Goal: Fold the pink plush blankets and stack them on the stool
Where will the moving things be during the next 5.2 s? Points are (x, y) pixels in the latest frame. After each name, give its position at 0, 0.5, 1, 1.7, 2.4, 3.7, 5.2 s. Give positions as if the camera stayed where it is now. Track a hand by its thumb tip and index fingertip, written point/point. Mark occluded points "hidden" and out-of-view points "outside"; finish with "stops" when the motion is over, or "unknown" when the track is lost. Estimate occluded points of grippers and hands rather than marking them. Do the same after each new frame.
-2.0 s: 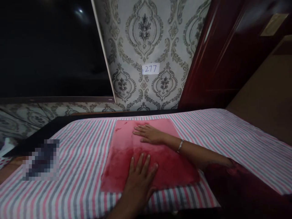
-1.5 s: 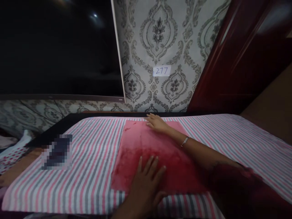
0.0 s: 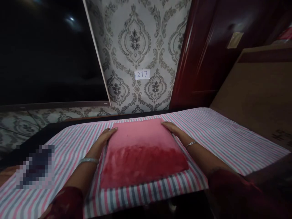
pink plush blanket: (142, 149) (142, 146) (139, 121) (141, 142) stops
left hand: (118, 128)/(114, 130) (120, 123)/(117, 123) (102, 129)/(97, 120) (124, 156)/(123, 143) (144, 174)/(145, 159) (130, 168)/(131, 154) (160, 173)/(163, 156)

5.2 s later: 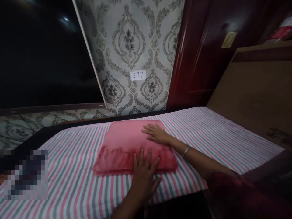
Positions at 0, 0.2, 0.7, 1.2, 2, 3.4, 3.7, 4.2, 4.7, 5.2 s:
left hand: (157, 175)/(160, 158) (154, 174)/(158, 158) (154, 173)/(158, 158) (135, 156)/(141, 145) (146, 139)/(148, 130) (130, 153)/(132, 140) (140, 171)/(143, 153) (153, 172)/(158, 155) (152, 171)/(157, 157) (140, 131)/(144, 126)
right hand: (146, 137)/(141, 130) (153, 123)/(152, 119) (160, 121)/(158, 119) (142, 151)/(135, 143) (127, 165)/(120, 153) (145, 145)/(139, 139) (150, 136)/(145, 130) (139, 134)/(135, 128) (139, 128)/(137, 123) (131, 146)/(127, 138)

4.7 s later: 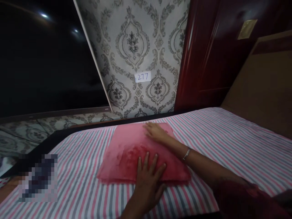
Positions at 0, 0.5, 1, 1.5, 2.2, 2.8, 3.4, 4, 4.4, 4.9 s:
left hand: (160, 181)/(166, 165) (147, 136)/(151, 130) (122, 124)/(121, 124) (128, 147)/(128, 137) (114, 147)/(115, 146) (114, 138)/(110, 127) (114, 162)/(110, 153) (129, 172)/(124, 153) (142, 178)/(143, 160) (127, 169)/(125, 155)
right hand: (146, 132)/(143, 126) (137, 152)/(133, 143) (139, 151)/(133, 142) (141, 151)/(136, 142) (175, 148)/(178, 139) (171, 135)/(171, 123) (179, 151)/(179, 141) (167, 162)/(165, 144) (152, 175)/(147, 159) (164, 158)/(161, 147)

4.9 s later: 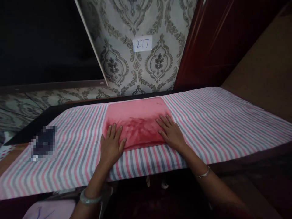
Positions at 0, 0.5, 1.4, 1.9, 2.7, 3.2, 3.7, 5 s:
pink plush blanket: (138, 122) (137, 124) (137, 125) (138, 124) (139, 104) (143, 132) stops
left hand: (123, 138)/(121, 127) (106, 131)/(102, 127) (102, 128)/(100, 123) (109, 146)/(105, 130) (75, 83)/(79, 89) (112, 107)/(112, 115) (113, 111)/(110, 110) (121, 110)/(118, 108)
right hand: (158, 130)/(156, 120) (172, 119)/(172, 115) (171, 117)/(170, 109) (171, 131)/(172, 114) (193, 76)/(188, 83) (167, 105)/(163, 109) (162, 109)/(165, 104) (155, 106)/(157, 103)

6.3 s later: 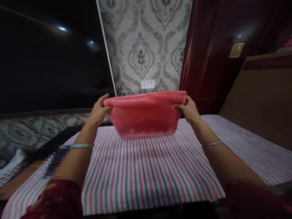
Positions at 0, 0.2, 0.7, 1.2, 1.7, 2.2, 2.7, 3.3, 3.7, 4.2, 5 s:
pink plush blanket: (146, 114) (148, 121) (149, 143) stops
left hand: (109, 107)/(104, 98) (113, 126)/(111, 120) (117, 160)/(122, 153) (135, 164)/(137, 150) (133, 164)/(136, 150) (155, 173)/(156, 158) (148, 170)/(151, 157) (138, 170)/(138, 154) (137, 173)/(137, 157) (138, 168)/(138, 151) (166, 169)/(165, 152)
right hand: (174, 105)/(177, 97) (179, 124)/(182, 120) (190, 152)/(183, 147) (165, 167)/(161, 153) (165, 166)/(160, 152) (146, 151)/(140, 146) (145, 136)/(140, 130) (136, 134)/(132, 128) (129, 132)/(127, 128) (145, 140)/(142, 133) (164, 144)/(160, 137)

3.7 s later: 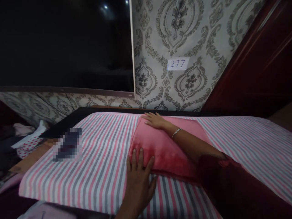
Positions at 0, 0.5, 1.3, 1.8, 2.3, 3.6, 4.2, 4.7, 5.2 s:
left hand: (154, 175)/(155, 157) (156, 172)/(159, 153) (194, 182)/(196, 162) (194, 182)/(200, 165) (162, 161)/(159, 146) (139, 145)/(131, 135) unknown
right hand: (144, 123)/(142, 117) (165, 137)/(161, 127) (194, 149)/(187, 137) (224, 157)/(218, 145) (212, 175)/(203, 160) (216, 164)/(218, 150) (216, 165)/(218, 152) (217, 157)/(213, 145) (206, 142)/(203, 128)

